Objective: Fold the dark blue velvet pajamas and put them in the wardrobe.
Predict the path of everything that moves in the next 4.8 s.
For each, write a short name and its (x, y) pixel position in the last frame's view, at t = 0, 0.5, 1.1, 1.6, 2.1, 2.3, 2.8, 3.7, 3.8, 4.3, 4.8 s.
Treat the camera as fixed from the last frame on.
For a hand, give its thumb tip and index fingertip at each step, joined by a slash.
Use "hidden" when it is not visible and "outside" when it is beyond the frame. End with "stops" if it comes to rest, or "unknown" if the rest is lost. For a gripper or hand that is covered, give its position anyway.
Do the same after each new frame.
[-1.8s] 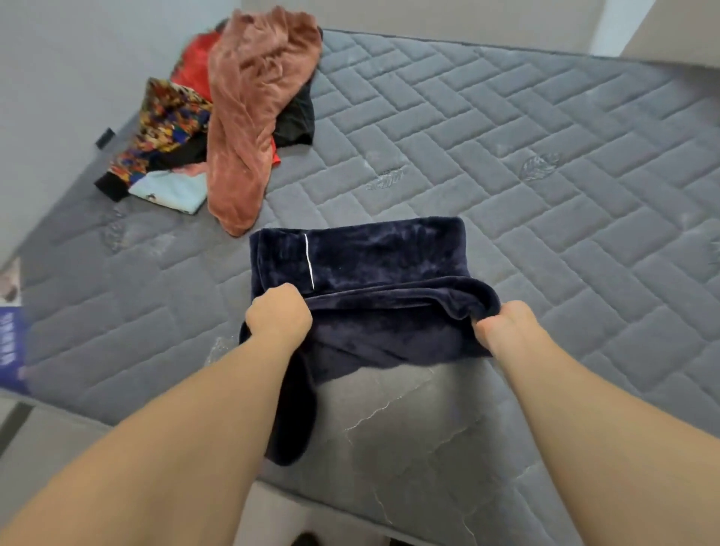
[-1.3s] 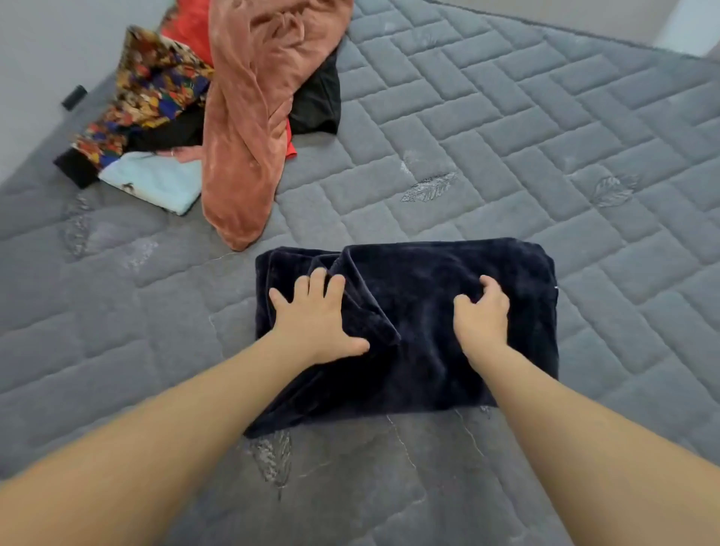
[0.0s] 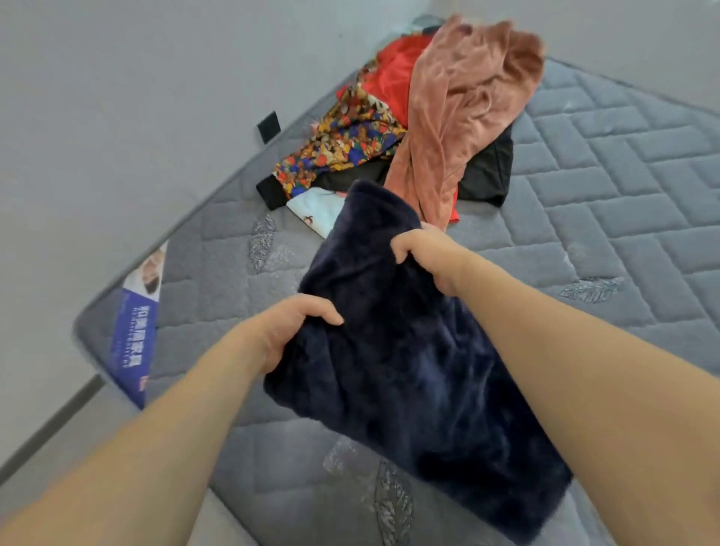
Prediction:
dark blue velvet pajamas: (411, 360) (648, 443) outside (551, 472) (589, 476) (583, 490) (495, 528) hidden hidden hidden hidden
left hand: (341, 332)/(357, 333) outside outside (527, 424)/(494, 393) (542, 438)/(507, 402) (543, 455)/(512, 412) (448, 541)/(446, 532) unknown
right hand: (400, 264)/(398, 253) outside outside (588, 378)/(600, 376) (572, 330)/(552, 356) (537, 398)/(546, 392) (491, 449)/(457, 421) unknown

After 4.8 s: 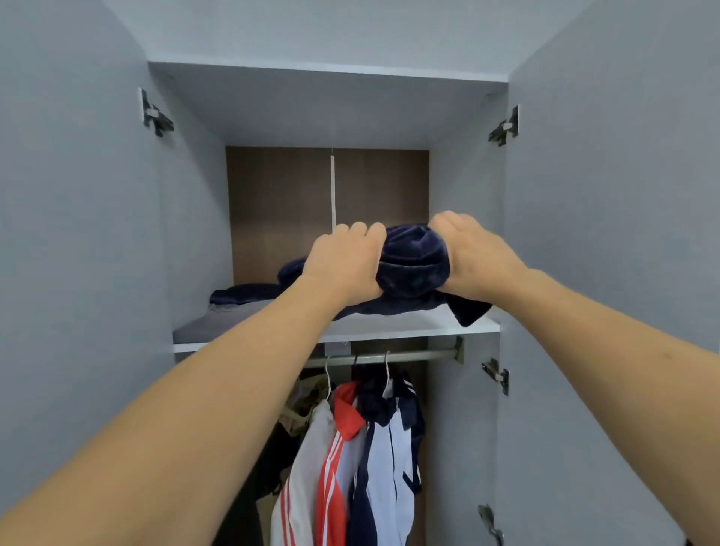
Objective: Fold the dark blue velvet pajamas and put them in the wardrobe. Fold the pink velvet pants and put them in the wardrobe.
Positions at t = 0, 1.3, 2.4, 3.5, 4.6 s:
dark blue velvet pajamas: (399, 276) (427, 305) (429, 309) (454, 294) (454, 294)
left hand: (382, 278)/(377, 241) (410, 287)/(400, 289) (424, 287)/(408, 280) (432, 272)/(423, 257) outside
right hand: (416, 270)/(435, 247) (426, 285)/(423, 274) (438, 278)/(437, 285) (486, 269)/(484, 254) unknown

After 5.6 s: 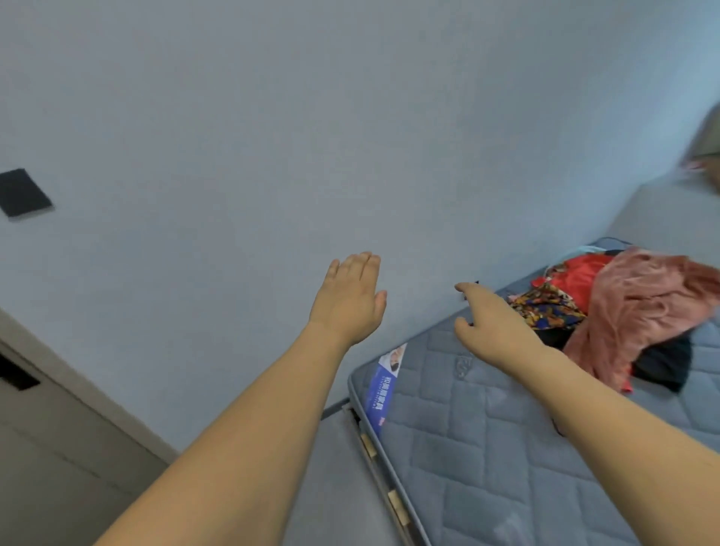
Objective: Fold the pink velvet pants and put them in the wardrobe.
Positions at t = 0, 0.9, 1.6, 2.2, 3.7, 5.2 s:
pink velvet pants: (630, 310) (630, 310) (602, 357) (641, 399) (680, 534) outside
left hand: (382, 287)/(374, 251) (563, 410)/(551, 400) (561, 415)/(553, 407) (607, 523)/(596, 523) (642, 490)/(631, 493) outside
right hand: (460, 318)/(458, 284) (591, 410)/(610, 408) (595, 414)/(606, 408) (650, 544)/(641, 528) outside outside

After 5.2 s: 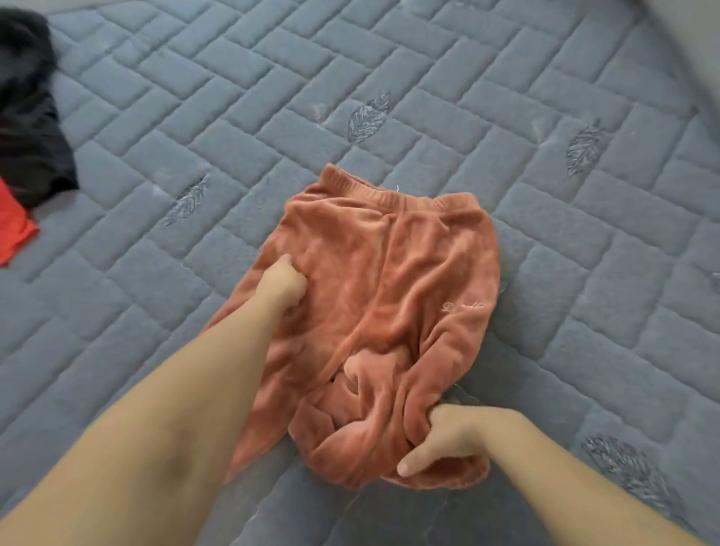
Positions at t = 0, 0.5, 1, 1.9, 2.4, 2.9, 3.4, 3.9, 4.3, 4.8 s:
pink velvet pants: (377, 321) (344, 333) (333, 361) (336, 373) (374, 319) (349, 262) (353, 256) (352, 282) (318, 299) (249, 347)
left hand: (292, 277)/(293, 274) (380, 436)/(342, 430) (318, 492)/(325, 471) (228, 415)/(207, 396) (279, 245)/(262, 248) (269, 162)/(254, 163) (292, 199)/(265, 191) (275, 226)/(251, 205) (131, 427)/(102, 415) outside
right hand: (396, 473)/(404, 421) (429, 329)/(418, 330) (425, 373)/(428, 355) (423, 331)/(453, 314) (397, 221)/(418, 187) (396, 152)/(407, 130) (386, 180)/(395, 149) (383, 180)/(393, 153) (230, 404)/(199, 369) (184, 430)/(163, 411)

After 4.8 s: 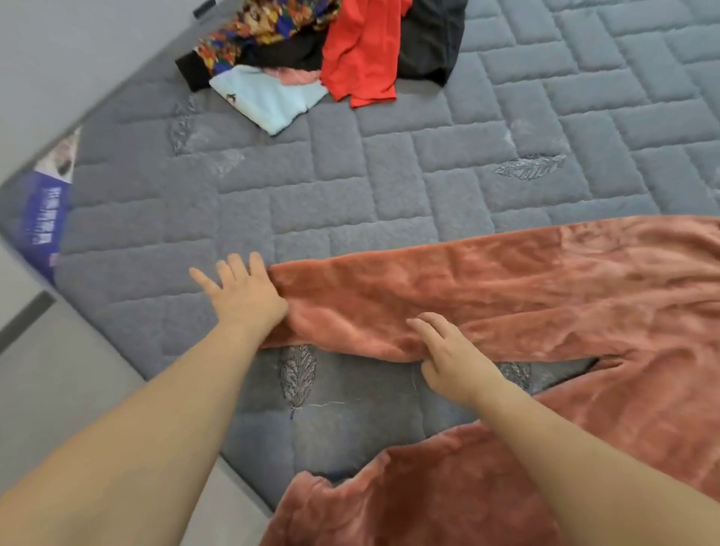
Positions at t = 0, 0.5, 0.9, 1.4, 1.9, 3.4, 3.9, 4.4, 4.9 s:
pink velvet pants: (574, 360) (589, 359) (585, 363) (598, 395) (602, 387) (575, 300) (575, 289) (585, 294) (573, 299)
left hand: (266, 294)/(251, 265) (294, 334)/(300, 309) (368, 441)/(349, 413) (306, 453)/(294, 432) (493, 500)/(490, 481) (532, 237)/(509, 238) (530, 241)/(506, 241) (538, 238)/(513, 236) (537, 243)/(517, 242)
right hand: (433, 362)/(414, 327) (481, 380)/(480, 323) (537, 400)/(556, 358) (537, 461)/(547, 422) outside (719, 228)/outside (719, 227)/outside outside outside

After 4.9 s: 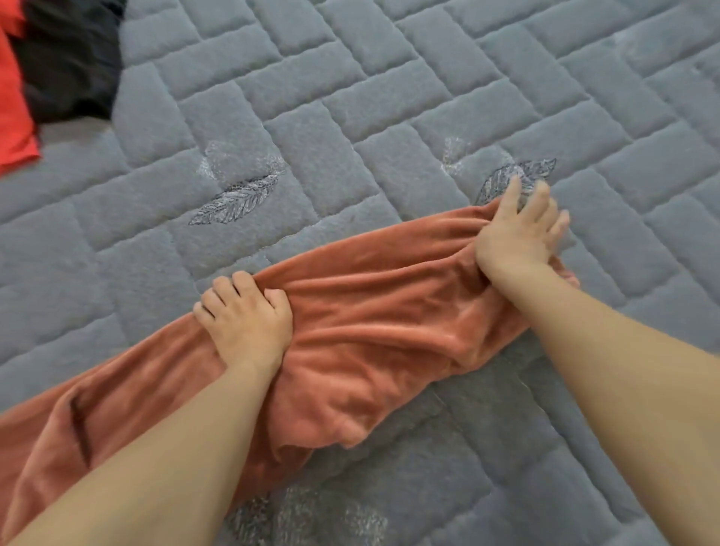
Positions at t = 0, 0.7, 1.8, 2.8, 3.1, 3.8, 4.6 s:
pink velvet pants: (315, 360) (308, 364) (51, 477) (24, 515) (208, 431) (375, 332) (382, 335)
left hand: (263, 299)/(244, 303) (270, 296)/(253, 299) outside outside (70, 330)/(75, 343) (325, 286)/(304, 258) (296, 320)/(269, 314)
right hand: (502, 223)/(518, 186) (358, 291)/(358, 245) (36, 416)/(60, 392) outside (76, 482)/(134, 408) (504, 273)/(527, 277) (307, 399)/(348, 381)

